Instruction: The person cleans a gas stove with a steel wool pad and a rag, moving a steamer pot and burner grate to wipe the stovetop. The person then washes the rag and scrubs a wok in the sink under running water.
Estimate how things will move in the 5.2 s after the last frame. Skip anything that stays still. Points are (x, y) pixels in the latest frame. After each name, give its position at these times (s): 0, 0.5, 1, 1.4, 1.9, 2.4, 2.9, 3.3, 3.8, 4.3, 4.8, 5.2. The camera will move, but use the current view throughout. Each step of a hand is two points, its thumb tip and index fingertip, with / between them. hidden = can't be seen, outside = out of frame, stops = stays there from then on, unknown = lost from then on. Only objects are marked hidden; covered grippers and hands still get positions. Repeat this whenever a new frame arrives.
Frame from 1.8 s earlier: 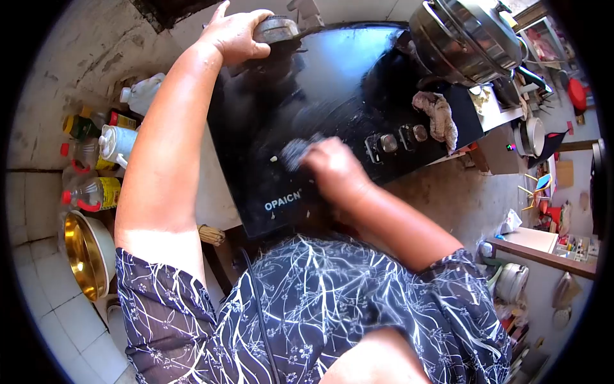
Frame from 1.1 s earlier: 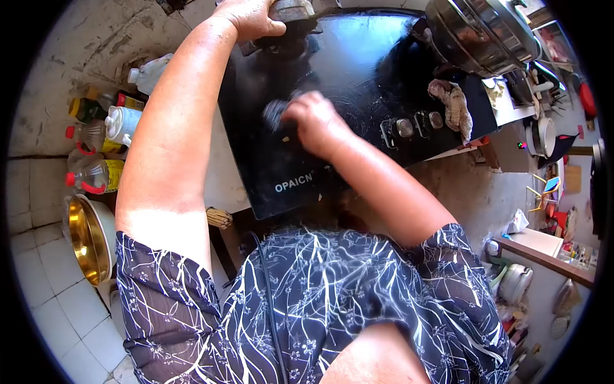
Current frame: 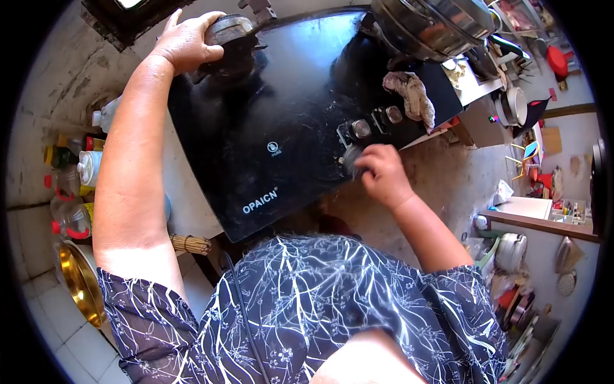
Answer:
steel wool pad: (352, 159) (383, 190) (296, 192) (354, 76) (383, 90) (435, 189) hidden hidden hidden hidden hidden hidden
pale gray rag: (412, 95) (412, 95) (412, 95) (412, 95) (412, 95) (412, 95) (412, 95) (415, 93) (312, 54) (303, 32) (264, 84) (345, 64)
right hand: (370, 169)/(363, 161) (389, 185)/(382, 182) (320, 192)/(309, 187) (357, 73)/(346, 61) (394, 83)/(377, 70) (445, 177)/(444, 170) (446, 108)/(448, 98) (434, 95)/(432, 93) (333, 50)/(339, 31) (298, 31)/(308, 14) (264, 99)/(260, 72) (339, 75)/(347, 51)

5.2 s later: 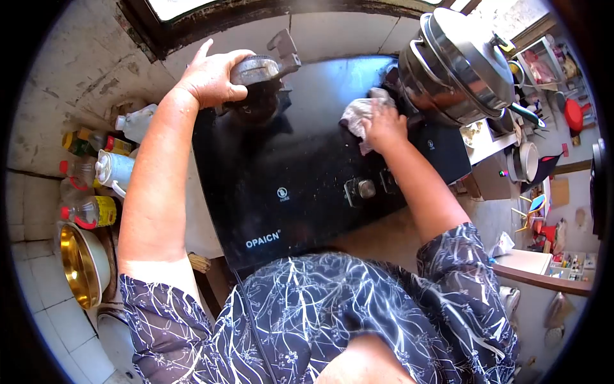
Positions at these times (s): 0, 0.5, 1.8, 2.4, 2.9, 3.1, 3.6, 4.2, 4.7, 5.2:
pale gray rag: (366, 116) (313, 184) (383, 168) (361, 183) (360, 232) (342, 233) (305, 175) (246, 239) (235, 249) (339, 222)
metal burner with grate: (254, 70) (257, 74) (258, 76) (259, 78) (261, 81) (262, 81) (261, 75) (265, 81) (270, 92) (268, 111)
left hand: (238, 88)/(252, 56) (240, 92)/(255, 59) (239, 95)/(253, 57) (239, 95)/(253, 59) (244, 99)/(257, 62) (246, 106)/(253, 68) (243, 99)/(250, 65) (246, 99)/(252, 67) (252, 113)/(256, 80) (262, 138)/(267, 118)
right hand: (358, 127)/(370, 103) (309, 208)/(315, 184) (381, 201)/(380, 177) (377, 194)/(373, 178) (362, 245)/(353, 233) (353, 240)/(343, 232) (289, 195)/(290, 163) (263, 258)/(240, 257) (248, 270)/(228, 268) (341, 246)/(326, 234)

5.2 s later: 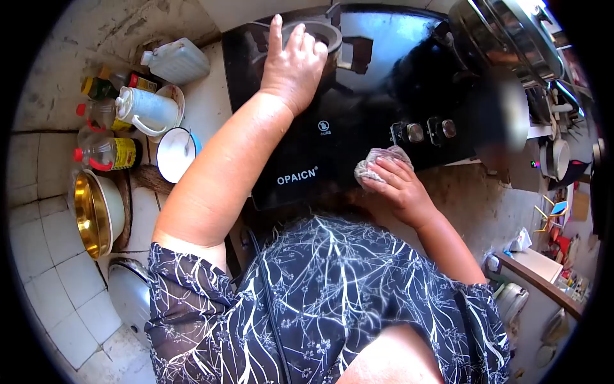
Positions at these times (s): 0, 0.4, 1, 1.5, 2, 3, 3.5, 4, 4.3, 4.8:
pale gray rag: (382, 167) (373, 143) (345, 131) (327, 153) (253, 96) (331, 27) (248, 46) (240, 87) (254, 136) (344, 145)
metal burner with grate: (313, 40) (306, 53) stops
left hand: (305, 67)/(313, 46) (313, 75)/(314, 63) (316, 83)/(318, 67) (325, 176)/(334, 143) (247, 100)/(247, 71) (321, 22)/(343, 18) (238, 51)/(255, 39) (228, 97)/(248, 80) (244, 151)/(263, 132) (337, 169)/(362, 149)
right hand: (380, 195)/(367, 178) (377, 161)/(374, 125) (338, 153)/(335, 118) (397, 158)/(390, 149) (408, 169)/(400, 161) (429, 166)/(426, 156) (435, 167)/(431, 156) (450, 194)/(451, 186) (450, 225)/(451, 218) (480, 220)/(482, 215)

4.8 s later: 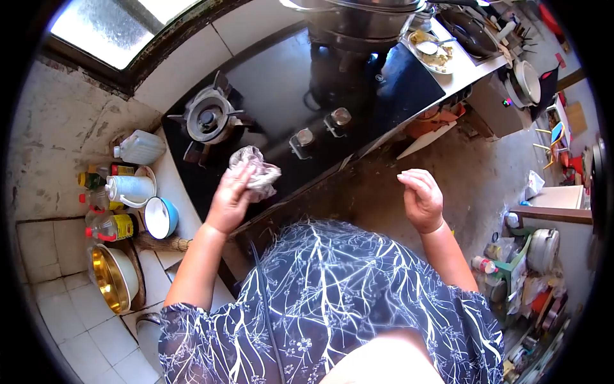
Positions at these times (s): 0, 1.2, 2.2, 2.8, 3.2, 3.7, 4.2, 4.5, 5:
pale gray rag: (253, 173) (377, 115) (415, 98) (405, 99) (473, 77) (470, 44) stops
white dish with food scraps: (432, 51) (432, 51) (432, 51) (432, 51) (432, 51) (435, 53) (419, 54) (410, 55) (401, 56)
steel spatula: (434, 46) (434, 46) (434, 46) (434, 46) (434, 46) (434, 46) (434, 46) (425, 44) (417, 57)
left hand: (247, 193)/(254, 171) (403, 126)/(406, 100) (440, 102)/(443, 90) (431, 101)/(429, 89) (495, 67)/(489, 59) (456, 60)/(455, 52) (444, 65)/(436, 59) (437, 70)/(429, 62) (431, 89)/(424, 77)
right hand: (409, 186)/(403, 180) (482, 187)/(482, 178) (517, 201)/(517, 195) (526, 182)/(526, 176) (536, 156)/(535, 150) (532, 149)/(530, 145) (533, 102)/(532, 98) (529, 93)/(527, 89) (523, 76)/(522, 72)

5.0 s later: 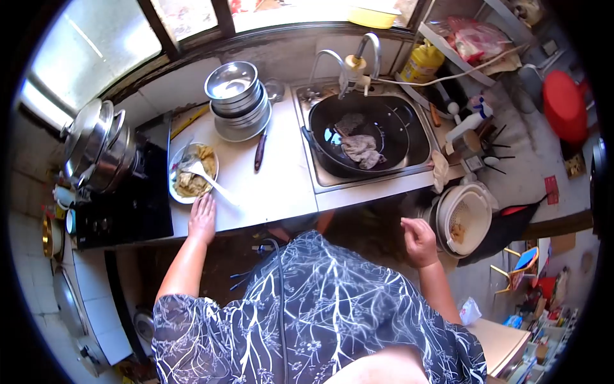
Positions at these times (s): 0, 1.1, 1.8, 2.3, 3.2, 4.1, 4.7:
steel wool pad: (349, 123) (349, 123) (349, 123) (351, 126) (349, 134) (347, 149) (315, 143)
pale gray rag: (362, 151) (362, 151) (362, 151) (361, 145) (339, 131) (324, 145) (326, 142)
left hand: (210, 217)/(213, 200) (321, 130)/(319, 117) (347, 94)/(364, 95) (340, 129)/(335, 133) (334, 117)/(332, 122) (313, 133)/(308, 134) (315, 135)/(315, 129)
right hand: (408, 227)/(405, 222) (359, 95)/(361, 81) (355, 93)/(358, 101) (361, 130)/(366, 132) (357, 135)/(353, 131) (357, 142)/(351, 140) (327, 150)/(322, 138)

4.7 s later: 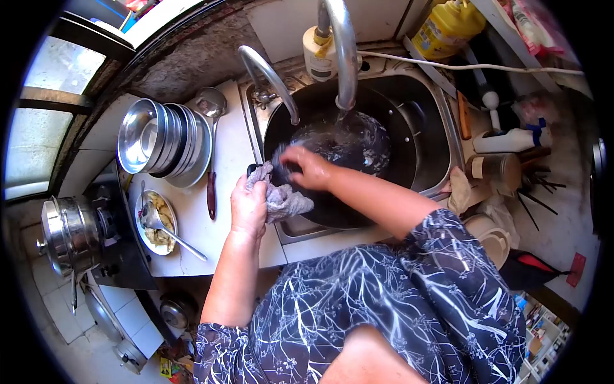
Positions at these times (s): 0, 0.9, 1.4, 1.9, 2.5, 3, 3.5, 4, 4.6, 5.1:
steel wool pad: (282, 161) (286, 145) (371, 135) (304, 168) (337, 126) (391, 82) (401, 76) hidden hidden (372, 129)
pale gray rag: (278, 196) (282, 195) (283, 196) (281, 196) (277, 196) (285, 197) (284, 196) (275, 201) (318, 207) (330, 215)
black two-handled wok: (338, 156) (341, 156) (342, 156) (342, 154) (341, 153) (345, 152) (345, 155) (355, 161) (395, 162) (412, 173)
left hand: (264, 182)/(265, 168) (265, 181)/(267, 166) (264, 181)/(266, 166) (264, 182)/(267, 167) (262, 183)/(265, 170) (263, 183)/(267, 171) (264, 183)/(267, 169) (261, 180)/(256, 164) (313, 183)/(316, 173) (331, 193)/(337, 185)
right hand: (295, 177)/(286, 161) (296, 150)/(292, 132) (370, 154)/(366, 149) (317, 170)/(308, 167) (347, 130)/(336, 108) (393, 75)/(400, 72) (410, 91)/(417, 86) (427, 107)/(426, 101) (489, 41)/(457, 41) (506, 42)/(474, 47)

